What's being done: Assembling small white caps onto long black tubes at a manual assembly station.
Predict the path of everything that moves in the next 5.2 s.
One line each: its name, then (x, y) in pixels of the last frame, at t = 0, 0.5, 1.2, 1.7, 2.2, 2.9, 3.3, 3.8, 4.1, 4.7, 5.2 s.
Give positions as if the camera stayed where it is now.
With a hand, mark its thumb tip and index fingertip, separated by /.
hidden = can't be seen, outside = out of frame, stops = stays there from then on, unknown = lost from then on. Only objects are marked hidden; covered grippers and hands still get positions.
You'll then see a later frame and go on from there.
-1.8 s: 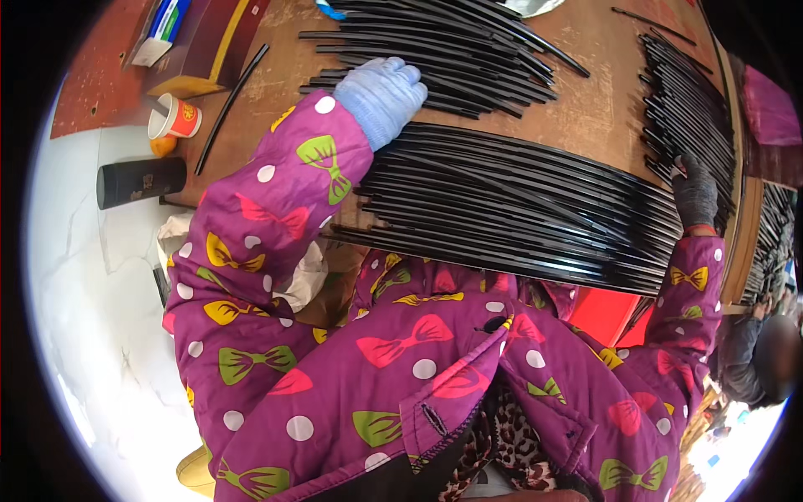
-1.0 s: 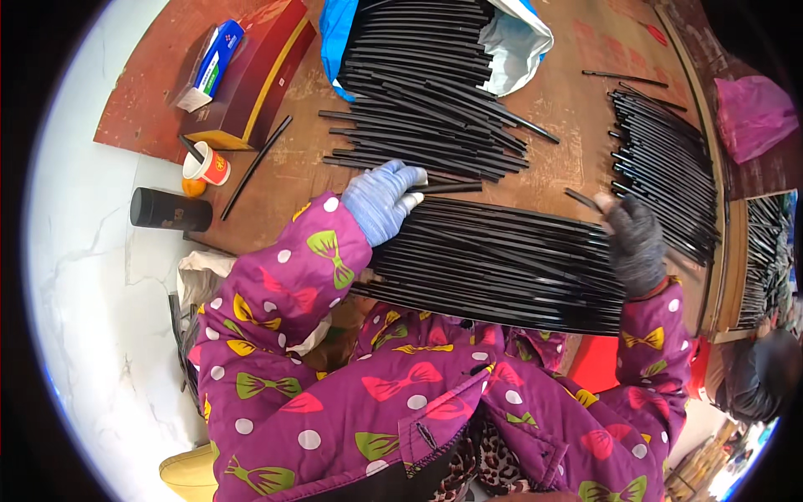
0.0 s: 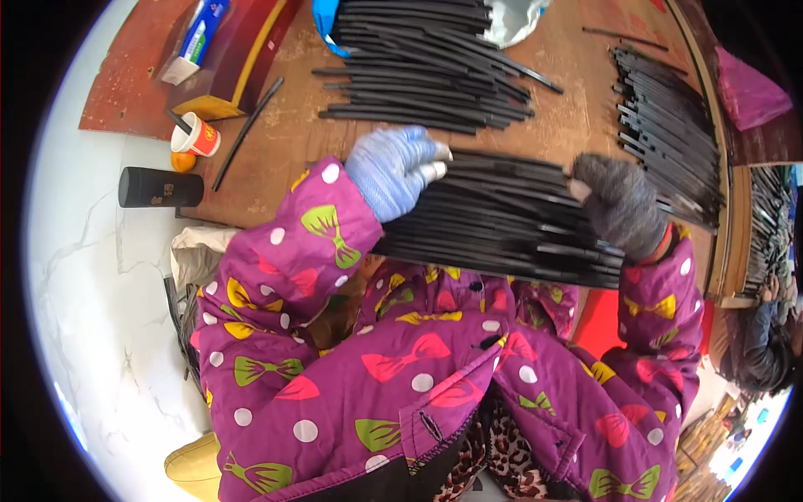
black plastic tube: (429, 153) (407, 164) (403, 165) (417, 164) (434, 183) (445, 187) (452, 188) (459, 188) (455, 188) (458, 147) hidden
thin black tube: (590, 183) (575, 181) (575, 179) (583, 187) (585, 201) (604, 216) (606, 219) (636, 230) (626, 227) (607, 180) hidden
thin black tube: hidden hidden hidden hidden hidden hidden hidden hidden hidden (672, 193) (628, 185)
left hand: (437, 168)/(441, 153) (432, 178)/(437, 164) (435, 176)/(443, 160) (457, 175)/(459, 160) (392, 182)/(394, 182) (396, 194)/(401, 179) (402, 185)/(409, 172) (359, 172)/(360, 172) (365, 172)/(362, 170) (405, 126)/(408, 108) (404, 132)/(411, 109)
right hand: (579, 188)/(577, 175) (578, 198)/(589, 153) (639, 176)/(633, 168) (601, 199)/(591, 186) (653, 217)/(645, 207) (653, 230)/(648, 228) (656, 236)/(654, 229) (712, 259)/(708, 246) (695, 241)/(691, 242) (689, 194)/(684, 180) (622, 185)/(619, 165)

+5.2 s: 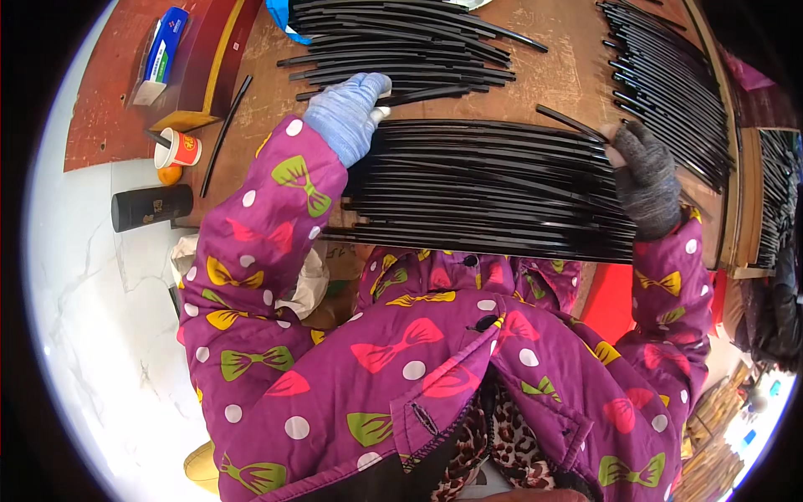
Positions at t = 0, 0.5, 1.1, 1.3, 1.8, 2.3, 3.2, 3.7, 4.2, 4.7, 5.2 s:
black plastic tube: (391, 99) (421, 132) (404, 137) (393, 144) (394, 152) (351, 159) (407, 159) (440, 175) hidden hidden hidden
thin black tube: (621, 151) (597, 156) (579, 167) (560, 160) (567, 165) (534, 171) (574, 178) (615, 198) hidden hidden hidden
left hand: (380, 109)/(385, 85) (417, 141)/(422, 123) (440, 147)/(447, 128) (420, 153)/(428, 131) (415, 157)/(421, 142) (460, 171)/(461, 156) (379, 168)/(381, 157) (353, 174)/(353, 165) (389, 158)/(399, 113) (394, 180)/(396, 138) (386, 100)/(386, 82)
right hand: (614, 150)/(610, 129) (588, 161)/(583, 145) (577, 166)/(568, 151) (616, 140)/(611, 117) (652, 172)/(641, 161) (543, 176)/(532, 161) (649, 192)/(638, 184) (699, 215)/(692, 204) (681, 191)/(685, 183) (673, 158)/(673, 149) (679, 159)/(674, 134)

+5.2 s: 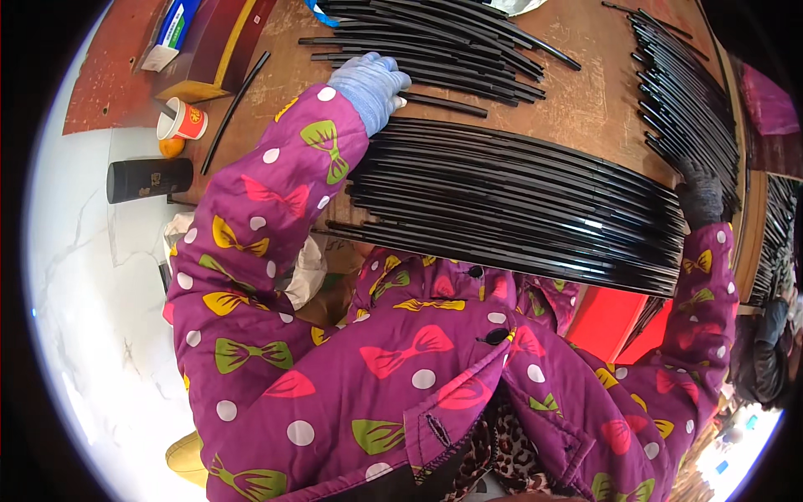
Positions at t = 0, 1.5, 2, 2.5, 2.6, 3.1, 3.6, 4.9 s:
black plastic tube: (408, 97) (432, 154) (429, 160) (429, 165) (426, 169) (375, 172) (425, 174) (421, 163)
thin black tube: (680, 178) (590, 183) (592, 183) (589, 187) (588, 187) (548, 193) (584, 196) (586, 195)
left hand: (399, 99)/(400, 80) (440, 165)/(452, 153) (415, 173)/(417, 148) (413, 165)/(419, 155) (404, 167)/(412, 159) (441, 181)/(450, 172) (394, 175)/(395, 170) (384, 164)/(386, 153)
right hand: (685, 185)/(682, 160) (573, 185)/(561, 179) (688, 192)/(679, 175) (666, 201)/(662, 189) (666, 195)/(659, 188) (565, 202)/(554, 184) (665, 212)/(652, 201) (670, 217)/(656, 206)

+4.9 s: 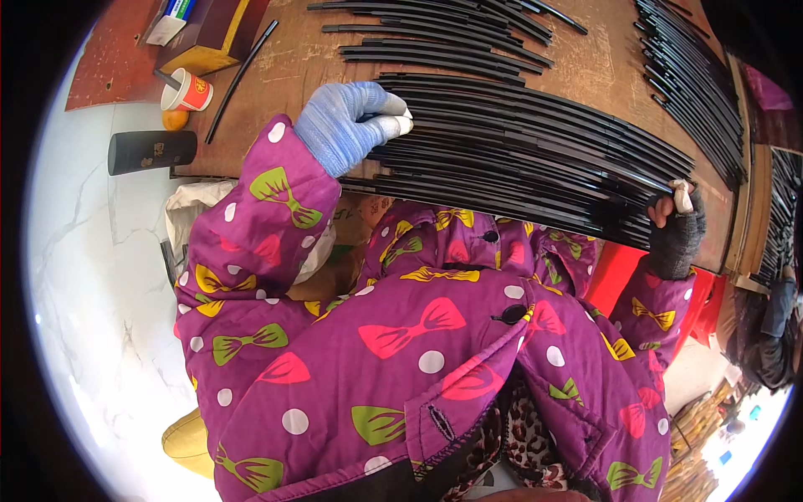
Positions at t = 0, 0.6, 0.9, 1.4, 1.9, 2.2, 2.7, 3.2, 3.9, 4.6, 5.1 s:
black plastic tube: (439, 123) (471, 113) (475, 104) hidden hidden hidden hidden hidden hidden hidden hidden
thin black tube: (609, 163) (650, 164) (654, 158) hidden hidden hidden hidden hidden hidden hidden hidden
black plastic tube: hidden hidden hidden hidden hidden hidden (415, 47) (432, 64) (439, 83) (432, 101) (428, 111)
thin black tube: hidden hidden hidden (704, 144) (700, 135) (680, 130) (648, 125) (632, 122) (628, 130) (602, 117) (603, 130)
left hand: (400, 123)/(402, 113) (361, 106)/(363, 97) (367, 97)/(367, 89) (407, 66)/(408, 48) (410, 67)/(424, 38) (393, 54)/(395, 24) (387, 29)/(394, 36) (419, 69)/(424, 50) (423, 95)/(425, 72) (435, 112)/(441, 92) (428, 121)/(432, 101)
right hand: (688, 194)/(675, 182) (724, 202)/(719, 211) (706, 189)/(710, 180) (717, 158)/(719, 145) (716, 161)/(712, 136) (695, 149)/(691, 131) (669, 155)/(662, 123) (660, 153)/(646, 118) (647, 152)/(636, 121) (624, 126)/(626, 92) (690, 156)/(673, 142)

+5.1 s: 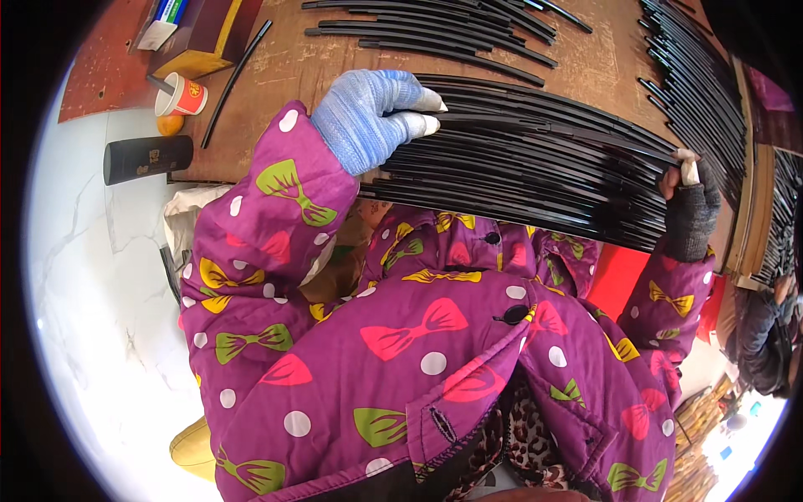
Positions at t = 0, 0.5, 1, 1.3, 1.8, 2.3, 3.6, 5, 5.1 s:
black plastic tube: (433, 117) (368, 121) (436, 122) (436, 132) (464, 135) hidden hidden hidden hidden
thin black tube: (609, 139) (567, 153) (606, 161) (608, 168) (643, 193) hidden hidden hidden hidden
black plastic tube: (455, 55) (455, 55) (455, 55) (455, 55) (455, 55) (449, 59) (462, 97) (455, 118) (457, 117)
thin black tube: hidden hidden hidden hidden hidden (702, 161) (635, 159) (633, 167) (633, 167)
left hand: (432, 128)/(437, 107) (469, 141)/(476, 120) (395, 121)/(400, 112) (384, 136)/(386, 125) (355, 127)/(356, 117) (411, 63)/(417, 43) (409, 102)/(418, 82) (404, 125)/(419, 107) (406, 123)/(421, 105)
right hand: (695, 167)/(678, 151) (606, 162)/(586, 149) (688, 190)/(674, 178) (681, 206)/(673, 189) (707, 224)/(704, 217) (712, 165)/(712, 157) (641, 169)/(639, 149) (638, 179)/(641, 159) (638, 181)/(641, 161)

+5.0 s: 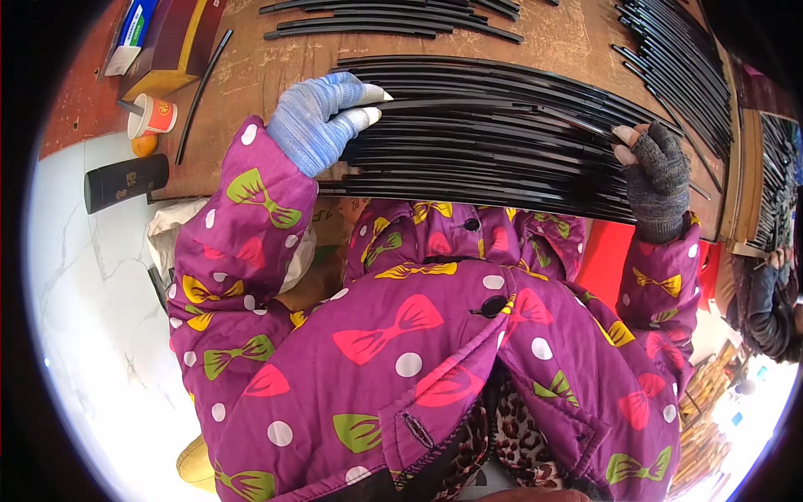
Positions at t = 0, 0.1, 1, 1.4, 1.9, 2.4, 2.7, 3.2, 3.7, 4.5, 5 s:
black plastic tube: (420, 103) (422, 102) (414, 107) (423, 103) (404, 108) (383, 102) (402, 105) (413, 115) (418, 125) (428, 122) (433, 130)
thin black tube: (615, 138) (614, 139) (592, 138) (609, 130) (592, 128) (575, 124) (584, 129) (596, 144) (617, 164) (622, 161) (634, 177)
left hand: (369, 116)/(383, 96) (371, 114)/(385, 94) (400, 113)/(416, 95) (370, 114)/(384, 95) (381, 125)/(397, 102) (388, 114)/(396, 93) (362, 106)/(365, 95) (361, 122)/(367, 111) (350, 128)/(352, 120) (346, 127)/(350, 120) (322, 128)/(323, 123)
right hand: (621, 151)/(622, 129) (621, 153)/(623, 131) (585, 150)/(579, 130) (707, 161)/(701, 145) (685, 149)/(667, 143) (631, 137)/(613, 127) (664, 153)/(643, 137) (645, 153)/(627, 147) (684, 182)/(670, 176) (684, 180)/(669, 169) (709, 205)/(702, 194)

